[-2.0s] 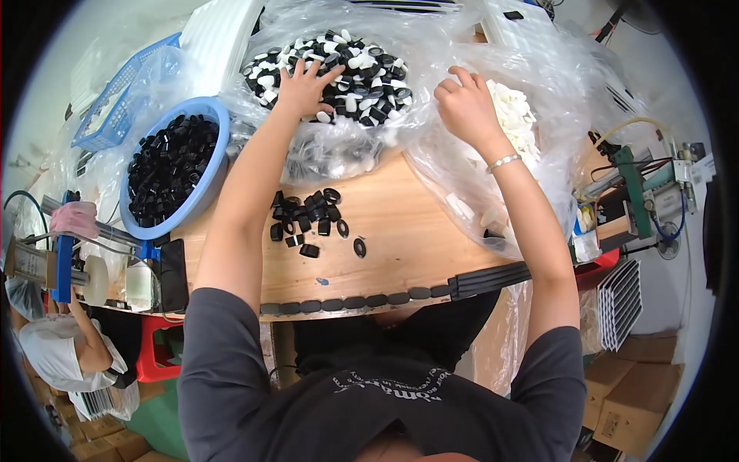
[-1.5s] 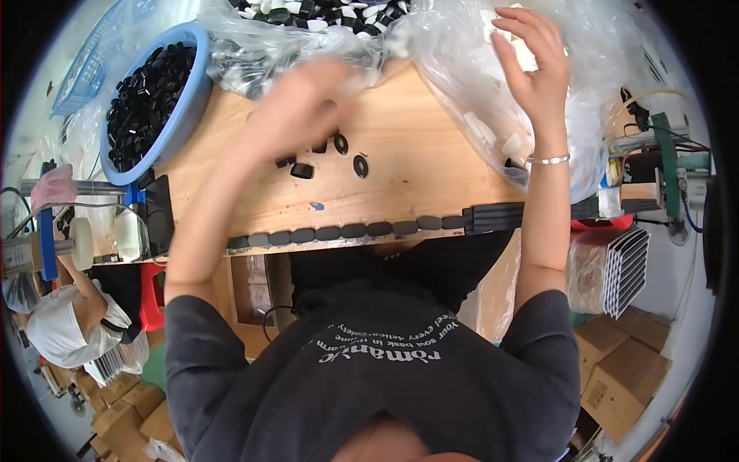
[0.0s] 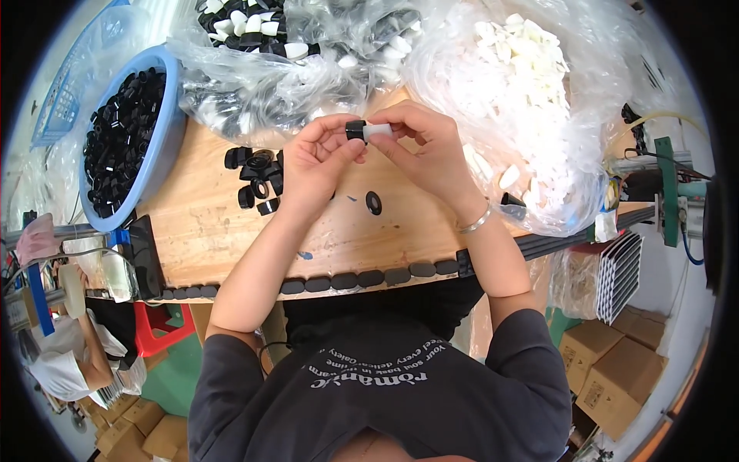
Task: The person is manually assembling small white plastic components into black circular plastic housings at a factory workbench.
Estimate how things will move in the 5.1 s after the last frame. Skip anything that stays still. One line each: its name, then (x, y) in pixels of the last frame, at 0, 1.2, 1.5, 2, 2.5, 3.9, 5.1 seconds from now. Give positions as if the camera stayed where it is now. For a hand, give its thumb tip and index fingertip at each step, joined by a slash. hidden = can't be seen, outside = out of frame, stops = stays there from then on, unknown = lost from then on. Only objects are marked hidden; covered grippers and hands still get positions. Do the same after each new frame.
black oval plastic housing: (356, 131) (361, 128) (359, 130) (361, 125) (363, 124) (372, 120) (364, 146)
white plastic insert: (378, 132) (379, 130) (378, 135) (381, 124) (377, 116) (359, 132) (362, 146)
left hand: (356, 143)/(354, 118) (346, 136)/(346, 126) (347, 137)/(344, 133) (346, 134)/(346, 136) (343, 138)/(344, 139) (353, 143)/(353, 142) (346, 152)/(352, 140)
right hand: (377, 140)/(373, 119) (367, 143)/(366, 122) (366, 145)/(366, 127) (366, 137)/(383, 110) (368, 137)/(384, 109) (370, 141)/(373, 123) (368, 160)/(370, 149)

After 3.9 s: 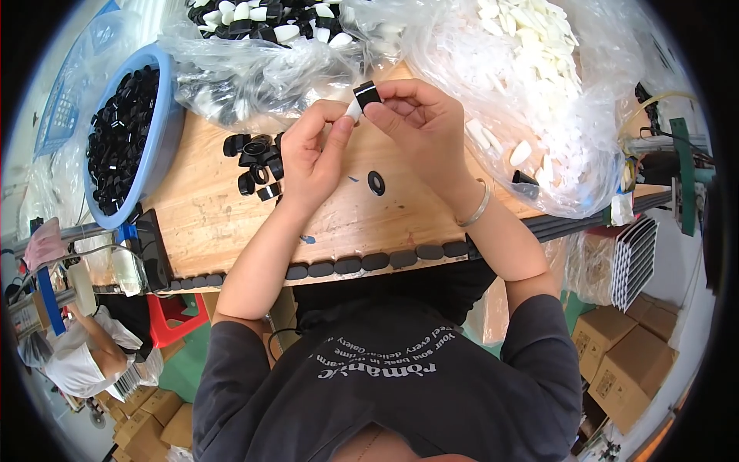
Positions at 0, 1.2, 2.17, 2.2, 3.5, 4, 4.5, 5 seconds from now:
black oval plastic housing: (367, 96) (361, 124) (355, 115) (354, 114) (365, 128) (342, 123) (337, 122) (336, 121)
white plastic insert: (354, 110) (359, 124) (355, 115) (354, 114) (365, 128) hidden hidden hidden
small translucent plastic cap: hidden hidden hidden hidden (481, 100) (344, 122) (334, 122) (331, 120)
left hand: (349, 121)/(349, 121) (343, 131)/(348, 118) (347, 126)/(346, 93) (346, 126)/(345, 92) (364, 143)/(357, 104) (348, 135)/(331, 100) (343, 133)/(320, 97) (330, 130)/(319, 95)
right hand: (366, 118)/(369, 99) (365, 138)/(366, 126) (355, 134)/(374, 122) (355, 134)/(373, 120) (474, 106)/(482, 92) (359, 124)/(366, 122) (352, 142)/(343, 128) (345, 140)/(337, 124)

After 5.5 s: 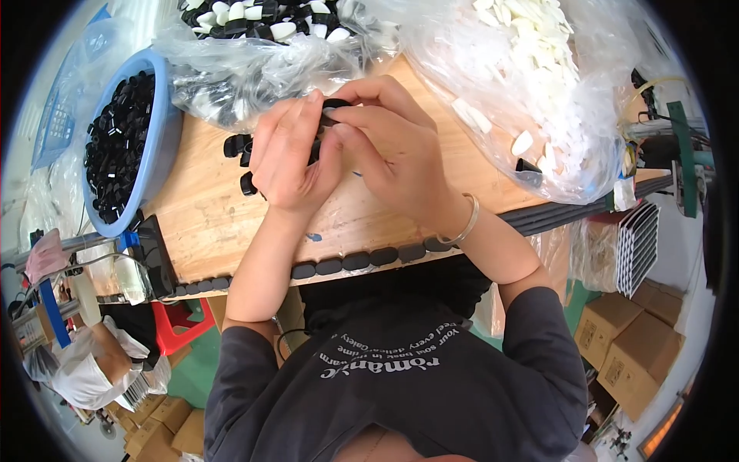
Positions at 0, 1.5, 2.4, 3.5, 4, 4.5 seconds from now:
black oval plastic housing: (335, 110) (337, 100) (364, 119) (382, 89) (370, 98) (359, 106)
white plastic insert: hidden hidden hidden (357, 100) (355, 107) (347, 112)
left hand: (322, 123)/(319, 90) (342, 114)/(327, 80) (364, 134)/(363, 98) (356, 115)/(347, 88) (347, 107)/(349, 110) (343, 111)/(344, 111)
right hand: (345, 128)/(338, 116) (446, 31)/(449, 24) (379, 113)/(378, 111) (372, 108)/(364, 93) (369, 105)/(360, 94) (359, 115)/(348, 105)

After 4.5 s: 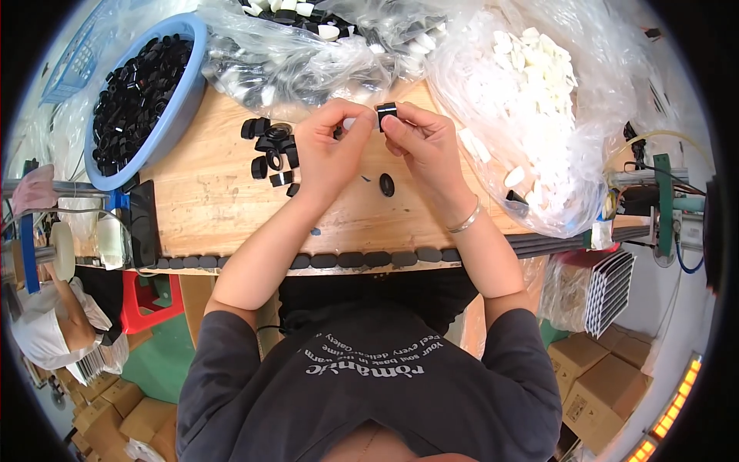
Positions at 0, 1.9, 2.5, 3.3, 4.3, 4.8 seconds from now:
black oval plastic housing: (387, 185) (396, 171) (388, 118) (392, 117) (391, 118) (394, 123)
white plastic insert: hidden hidden (413, 101) (410, 119) (396, 118) (395, 123)
left hand: (372, 117)/(372, 117) (387, 178)/(400, 166) (381, 131)/(386, 106) (380, 131)/(377, 112) (378, 128)/(382, 112) (375, 128)/(378, 122)
right hand: (385, 123)/(376, 113) (521, 106)/(526, 102) (412, 103)/(415, 93) (394, 125)/(387, 107) (386, 132)/(404, 116) (388, 134)/(400, 120)

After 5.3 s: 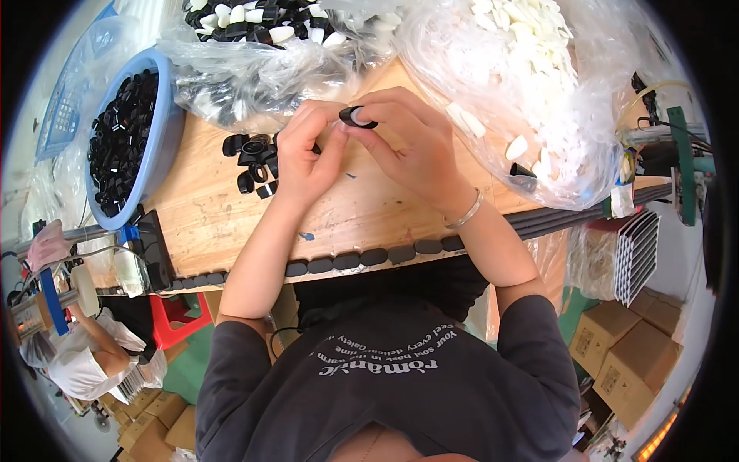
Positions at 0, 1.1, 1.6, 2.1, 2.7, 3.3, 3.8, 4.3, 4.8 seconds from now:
black oval plastic housing: (357, 117) (354, 122) (353, 123) (357, 117) (319, 108) (350, 119) (356, 115) (353, 117) (360, 123)
white plastic insert: (359, 115) (354, 121) (352, 123) (357, 117) (320, 111) (347, 121) (350, 117) hidden hidden
left hand: (343, 120)/(345, 117) (344, 131)/(350, 122) (340, 130)/(347, 119) (348, 130)/(347, 97) (337, 128)/(311, 87) (356, 139)/(348, 98) (358, 134)/(353, 95) (353, 129)/(348, 96) (360, 136)/(363, 105)
right hand: (356, 126)/(363, 114) (353, 136)/(358, 124) (353, 138)/(359, 125) (348, 137)/(366, 118) (466, 56)/(470, 52) (548, 144)/(554, 135) (500, 102)/(496, 95) (374, 117)/(373, 114) (372, 118)/(374, 114)

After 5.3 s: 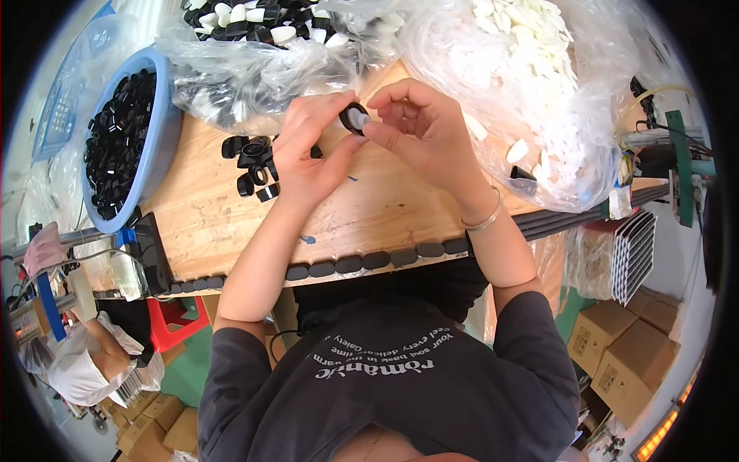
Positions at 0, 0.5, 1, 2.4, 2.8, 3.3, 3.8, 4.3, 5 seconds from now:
black oval plastic housing: (356, 119) (357, 119) (357, 119) (352, 114) (355, 112) (365, 126) (362, 112) (371, 90) (320, 61)
white plastic insert: hidden hidden hidden hidden hidden hidden hidden (349, 102) (298, 87)
left hand: (358, 135)/(354, 99) (364, 136)/(359, 101) (364, 136)/(358, 96) (353, 127)/(350, 94) (357, 129)/(351, 92) (362, 142)/(364, 102) (361, 133)/(363, 93) (337, 117)/(340, 108) (270, 88)/(276, 70)
right hand: (369, 131)/(369, 108) (361, 129)/(355, 110) (357, 123)/(353, 112) (460, 50)/(466, 49) (382, 101)/(386, 107) (369, 120)/(368, 117) (365, 103)/(354, 97) (365, 96)/(350, 83) (316, 49)/(309, 43)

